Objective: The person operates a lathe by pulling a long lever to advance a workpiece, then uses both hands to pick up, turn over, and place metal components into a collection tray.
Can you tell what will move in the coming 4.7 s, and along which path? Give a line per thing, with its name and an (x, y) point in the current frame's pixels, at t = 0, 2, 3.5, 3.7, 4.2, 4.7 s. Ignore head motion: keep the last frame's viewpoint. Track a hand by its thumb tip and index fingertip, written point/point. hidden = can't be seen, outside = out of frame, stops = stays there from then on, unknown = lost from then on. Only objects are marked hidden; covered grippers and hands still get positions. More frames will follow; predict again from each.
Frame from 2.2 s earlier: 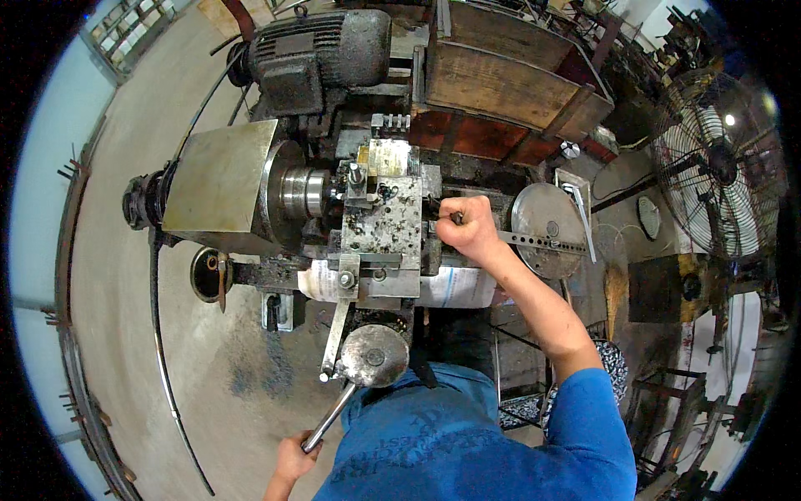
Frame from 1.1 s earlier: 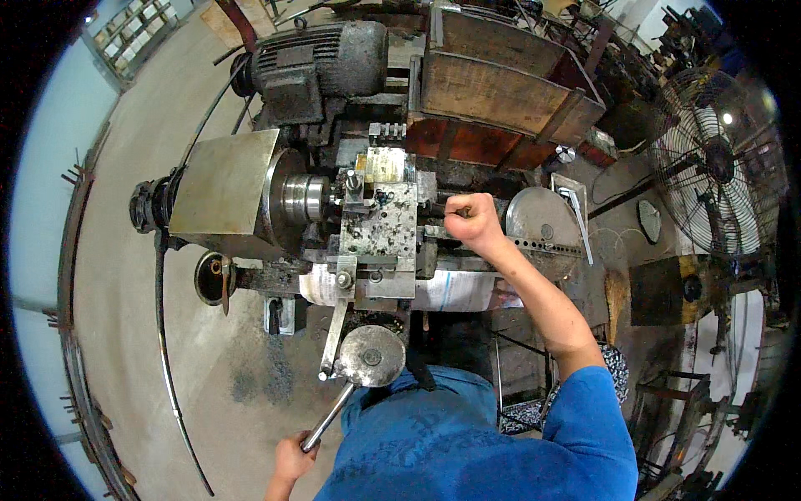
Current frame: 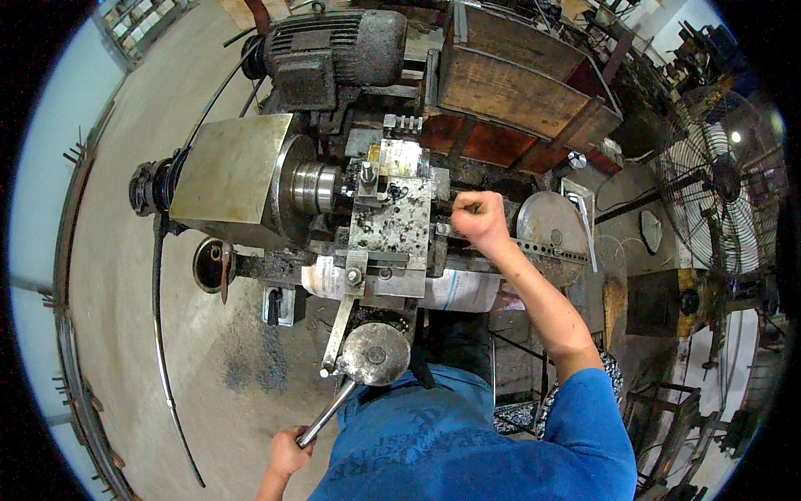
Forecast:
steel carriage lever with large disc hub: (568, 306) (568, 306) (631, 284) (630, 286) (637, 292) (637, 292)
long collet clamping lever: (159, 338) (159, 338) (159, 338) (159, 338) (153, 331) (165, 364)
dark hex key wrench: (461, 210) (601, 230) hidden hidden hidden hidden
lathe tool slide block: (392, 222) (384, 214) (387, 232) (397, 227) (407, 205) (407, 205)
left hand: (312, 441)/(308, 433) (323, 429)/(312, 421) (337, 431)/(320, 427) (338, 428)/(328, 412) (152, 327)/(147, 319) (178, 366)/(173, 377)
right hand: (457, 213)/(458, 213) (600, 232)/(601, 229) (616, 288)/(626, 276) (619, 287)/(633, 270) (397, 237)/(385, 212) (330, 211)/(333, 204)

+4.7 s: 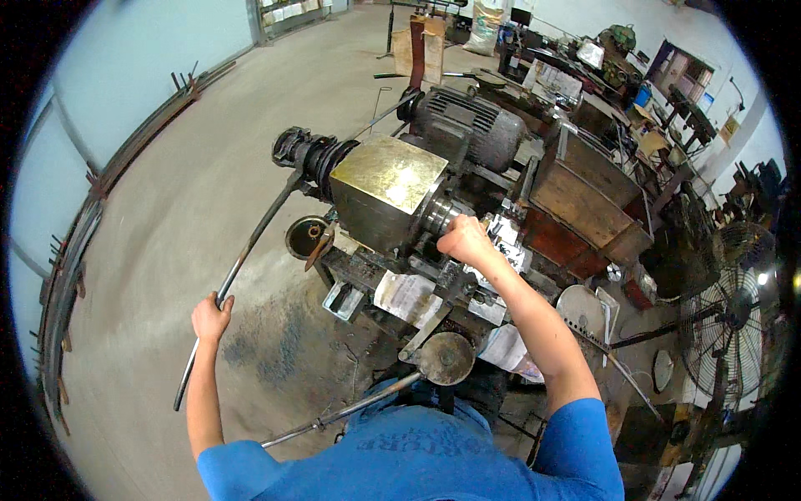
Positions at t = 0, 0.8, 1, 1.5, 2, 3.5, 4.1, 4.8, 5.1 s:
long collet clamping lever: (225, 288) (250, 278) (255, 273) (263, 280) (267, 270) (268, 216) (256, 270) (255, 302) (253, 304)
small cylindrical metal workpiece: (458, 227) (455, 227) (451, 227) (456, 228) (593, 180) hidden hidden hidden hidden
small cylindrical metal workpiece: hidden hidden hidden hidden hidden (567, 460) (580, 454) (460, 223) (458, 219)
left hand: (229, 299)/(216, 306) (250, 308)/(235, 318) (251, 315)/(237, 326) (263, 324)/(252, 328) (273, 293)/(268, 295) (273, 266)/(270, 266) (265, 282)/(267, 271) (253, 333)/(249, 318) (252, 337)/(244, 328)
right hand: (449, 240)/(450, 238) (455, 242)/(457, 234) (451, 242)/(455, 235) (459, 242)/(464, 236) (589, 193)/(593, 187) (554, 467)/(558, 464) (573, 456)/(576, 453) (464, 254)/(467, 244) (454, 240)/(460, 229)

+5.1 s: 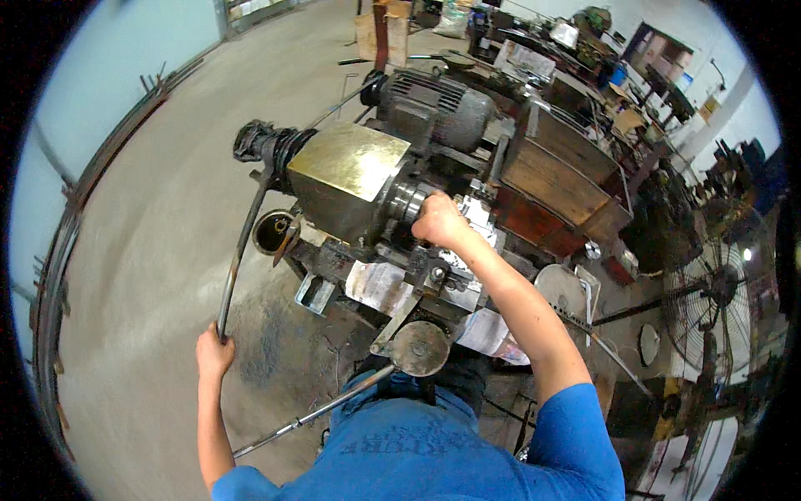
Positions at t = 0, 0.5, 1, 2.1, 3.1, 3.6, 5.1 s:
steel cross-slide lever with round disc hub: (319, 411) (319, 411) (319, 411) (324, 403) (336, 400) stops
steel carriage lever with large disc hub: (622, 363) (622, 363) (622, 363) (555, 402) (616, 375) stops
long collet clamping lever: (225, 307) (176, 268) (219, 279) stops
lathe tool slide block: (466, 257) (466, 257) (466, 257) (445, 253) (448, 251) (469, 253) (469, 253)
left hand: (227, 340)/(218, 331) (167, 297)/(166, 294) (304, 300)/(296, 287) (311, 416)/(317, 410) (300, 299)/(294, 284) (311, 301)/(299, 297) (420, 279)/(419, 288)
right hand: (421, 225)/(427, 214) (421, 224)/(430, 217) (542, 293)/(547, 277) (546, 433)/(554, 428) (602, 370)/(616, 358) (586, 358)/(593, 346) (443, 319)/(440, 300)

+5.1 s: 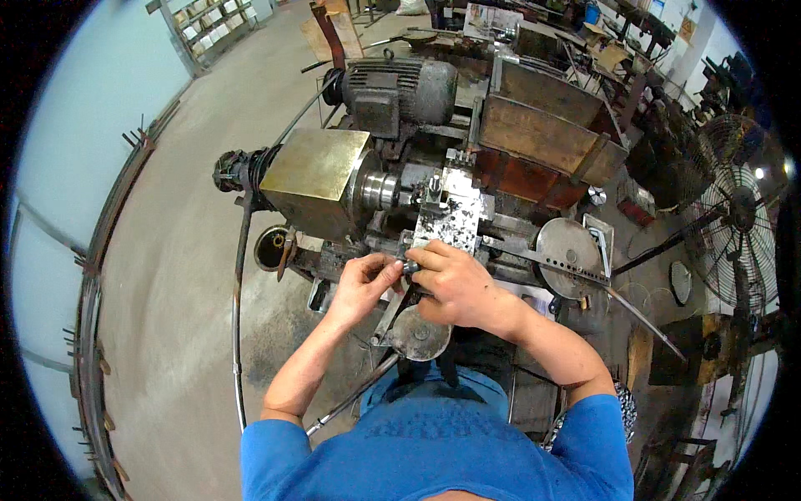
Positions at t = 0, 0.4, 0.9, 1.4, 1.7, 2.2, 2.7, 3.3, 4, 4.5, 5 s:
long collet clamping lever: (237, 319) (237, 319) (237, 319) (237, 319) (237, 319) (234, 319) (210, 258) (338, 277) stops
small metal fitting with bore: (408, 267) (415, 283) (421, 283) (415, 277) (408, 200) (407, 189) (383, 184) (575, 338) (571, 320) (548, 305) (566, 310)
left hand: (399, 265)/(402, 273) (401, 278)/(421, 288) (405, 277)/(424, 289) (410, 275)/(408, 287) (331, 265)/(328, 255) (237, 339)/(228, 333) (186, 317)/(182, 321) (266, 300)/(266, 291) (261, 300)/(260, 292) (260, 304)/(261, 297) (268, 308)/(271, 300)
right hand: (428, 301)/(421, 282) (435, 321)/(420, 298) (440, 322)/(425, 297) (430, 313)/(418, 292) (420, 234)/(419, 222) (400, 207)/(408, 200) (385, 210)/(391, 196) (571, 346)/(572, 341) (568, 329)/(572, 322) (549, 313)/(552, 311) (565, 321)/(565, 313)

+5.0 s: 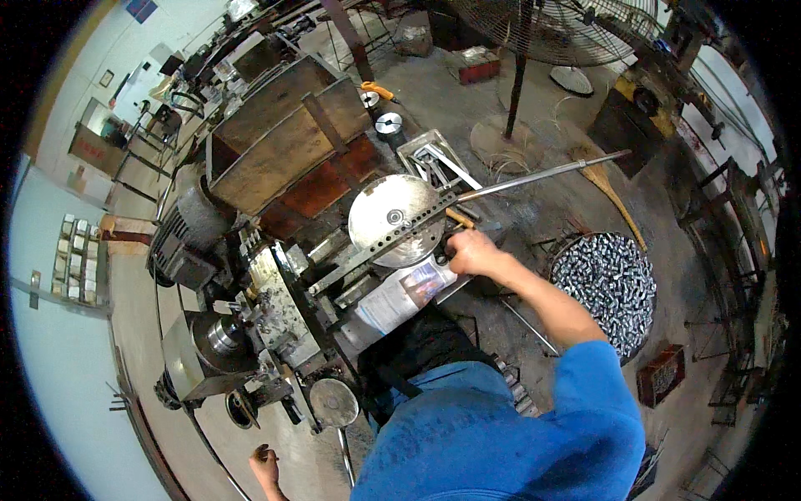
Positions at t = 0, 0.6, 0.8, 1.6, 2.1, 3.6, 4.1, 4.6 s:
dark hex key wrench: hidden (442, 163) (449, 161) (311, 264) (301, 261) (310, 286) (300, 264) (299, 272)
left hand: (269, 453)/(267, 446) (323, 468)/(319, 460) (346, 461)/(344, 453) (371, 455)/(367, 446) stops
right hand: (458, 261)/(454, 252) (433, 174)/(443, 169) (436, 154)/(442, 158) (313, 269)/(318, 266) (303, 264)/(313, 259) (327, 309)/(336, 301) (299, 251)/(311, 246) (297, 269)/(310, 261)

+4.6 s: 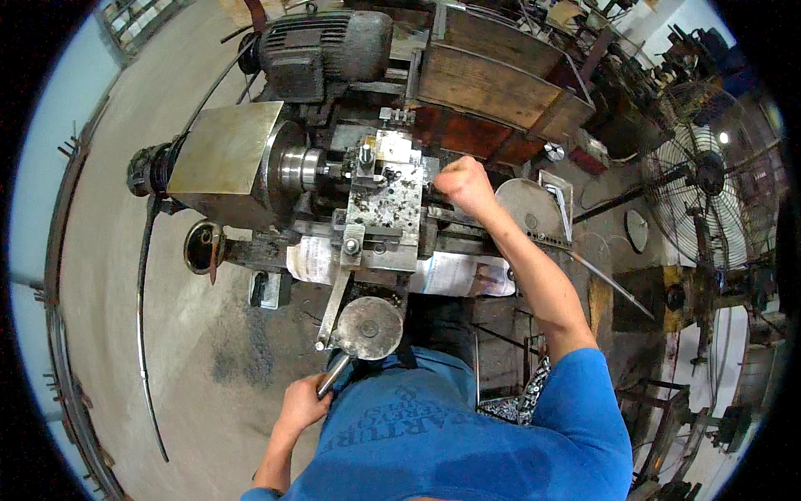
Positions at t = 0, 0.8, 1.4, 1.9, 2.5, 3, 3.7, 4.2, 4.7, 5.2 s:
steel cross-slide lever with round disc hub: (325, 386) (302, 410) stops
dark hex key wrench: (436, 185) (437, 207) (449, 174) (447, 186) (440, 193) (441, 170) (440, 179) (437, 179) (443, 182) (433, 185)
left hand: (330, 394)/(327, 382) (295, 421)/(295, 413) stops
right hand: (441, 183)/(452, 188) (438, 218)/(445, 222) (460, 172)/(469, 173) (451, 199)/(464, 200) (447, 205)/(460, 208) (446, 141)/(455, 145) (446, 181)/(457, 187) (445, 176)/(453, 181) (450, 188)/(461, 193) (441, 186)/(456, 191)

